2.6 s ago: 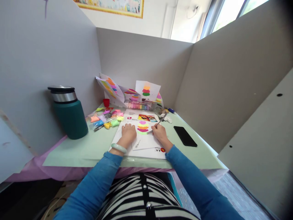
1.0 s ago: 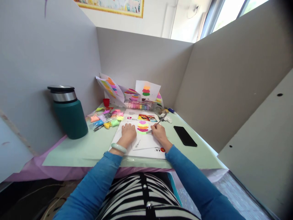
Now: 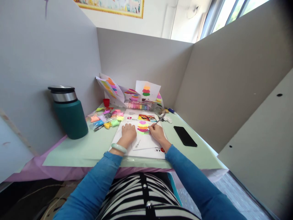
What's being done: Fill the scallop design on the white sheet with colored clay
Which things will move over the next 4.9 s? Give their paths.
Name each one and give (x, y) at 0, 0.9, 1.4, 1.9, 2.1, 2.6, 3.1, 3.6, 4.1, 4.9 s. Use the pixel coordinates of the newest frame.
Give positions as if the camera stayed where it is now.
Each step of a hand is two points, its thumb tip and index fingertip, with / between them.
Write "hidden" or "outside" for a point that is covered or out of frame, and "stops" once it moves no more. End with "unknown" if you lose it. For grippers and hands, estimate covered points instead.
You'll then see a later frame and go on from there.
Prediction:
metal clay spatula tool: (156, 123) (156, 123) (156, 123) (157, 123) (158, 123) (158, 123) (157, 123) (158, 123) (160, 123) (163, 121)
left hand: (132, 130)/(133, 129) (132, 130)/(133, 129) (132, 130)/(133, 129) (132, 130)/(133, 129) (132, 130)/(133, 129) (132, 130)/(133, 129) (132, 130)/(133, 129) (133, 129)/(134, 128) (130, 119)/(130, 116) (135, 130)/(133, 127)
right hand: (150, 127)/(149, 129) (150, 127)/(149, 128) (150, 127)/(149, 129) (151, 127)/(150, 129) (154, 126)/(153, 128) (153, 126)/(152, 128) (152, 127)/(151, 129) (152, 125)/(151, 127) (152, 125)/(152, 127) (154, 121)/(155, 122)

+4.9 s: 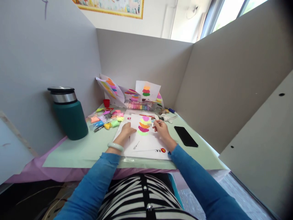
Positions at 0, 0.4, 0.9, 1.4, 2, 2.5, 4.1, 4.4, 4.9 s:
metal clay spatula tool: (163, 121) (157, 122) (157, 122) (154, 122) (156, 122) stops
right hand: (154, 121)/(155, 122) (149, 124)/(149, 129) (151, 124)/(149, 128) (148, 126)/(147, 130) (151, 125)/(150, 128) stops

